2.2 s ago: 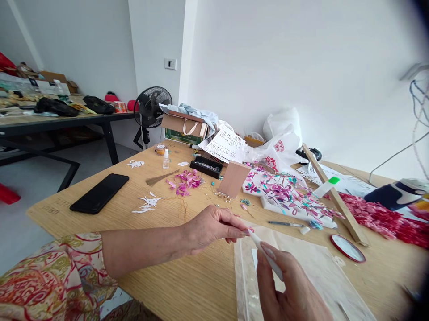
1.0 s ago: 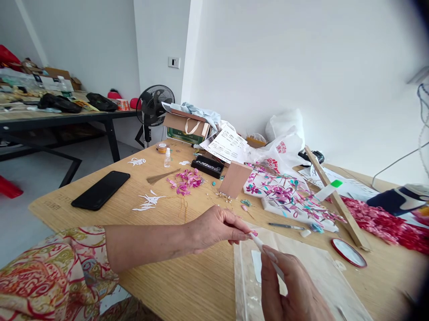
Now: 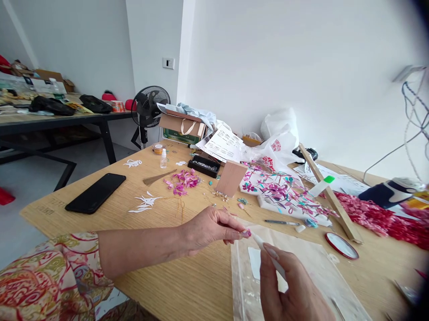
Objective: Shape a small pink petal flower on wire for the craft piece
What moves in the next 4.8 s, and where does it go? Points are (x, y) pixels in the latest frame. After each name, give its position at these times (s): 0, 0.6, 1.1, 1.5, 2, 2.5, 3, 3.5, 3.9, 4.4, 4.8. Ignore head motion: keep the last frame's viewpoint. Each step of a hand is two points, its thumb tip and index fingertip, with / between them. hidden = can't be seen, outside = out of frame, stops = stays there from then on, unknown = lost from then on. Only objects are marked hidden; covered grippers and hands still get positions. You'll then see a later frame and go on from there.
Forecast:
right hand: (267, 258)/(263, 251) (265, 257)/(261, 250) (266, 259)/(260, 250) (264, 260)/(260, 251) (264, 258)/(261, 250) (264, 259)/(260, 251) (262, 258)/(259, 250) (259, 260)/(255, 249) (263, 259)/(260, 251) (266, 262)/(262, 255) (261, 262)/(257, 253)

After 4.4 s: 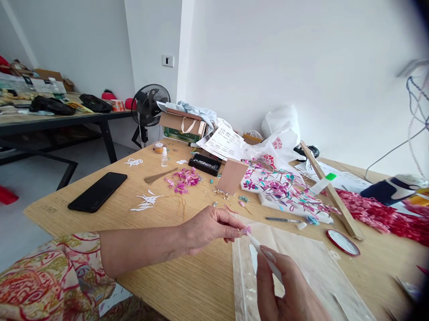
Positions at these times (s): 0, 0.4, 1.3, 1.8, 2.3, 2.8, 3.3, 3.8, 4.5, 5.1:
small pink petal flower on wire: (246, 230) (249, 228) (251, 229) (251, 230) (251, 231) (251, 234) (250, 230) (251, 229) (246, 230) (235, 215)
white glue tube: (265, 255) (263, 255) (277, 260) (272, 260) (272, 259) (276, 258) (275, 260) (268, 258) (309, 259) (284, 206)
left hand: (250, 236)/(251, 234) (252, 233)/(252, 231) (255, 235)/(254, 231) (254, 235)/(254, 231) (252, 237)/(255, 234) (254, 238)/(256, 236) (253, 235)/(254, 232) (253, 235)/(256, 231) (247, 235)/(250, 232) (233, 219)/(238, 220)
right hand: (268, 259)/(263, 252) (263, 259)/(258, 250) (277, 261)/(271, 254) (270, 262)/(264, 255) (269, 260)/(265, 253) (271, 259)/(267, 252) (269, 261)/(264, 255) (265, 260)/(261, 253) (304, 256)/(303, 254) (286, 212)/(284, 215)

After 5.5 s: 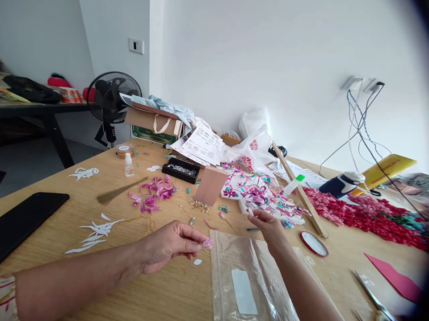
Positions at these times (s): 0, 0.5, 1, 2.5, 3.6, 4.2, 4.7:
small pink petal flower on wire: (208, 243) (207, 243) (206, 242) (217, 258) (217, 256) (217, 252) (217, 256)
white glue tube: (251, 213) (249, 218) (249, 222) stops
left hand: (205, 249)/(210, 248) (204, 249)/(209, 246) (204, 248)/(210, 246) (215, 264)/(220, 260) (214, 259)/(218, 254) (214, 257)/(216, 251) (216, 260)/(218, 256)
right hand: (248, 214)/(249, 214) (249, 217)/(251, 219) (256, 223)/(257, 221) (221, 251)/(223, 260) (222, 248)/(221, 259) (225, 246)/(224, 256) (222, 251)/(221, 262)

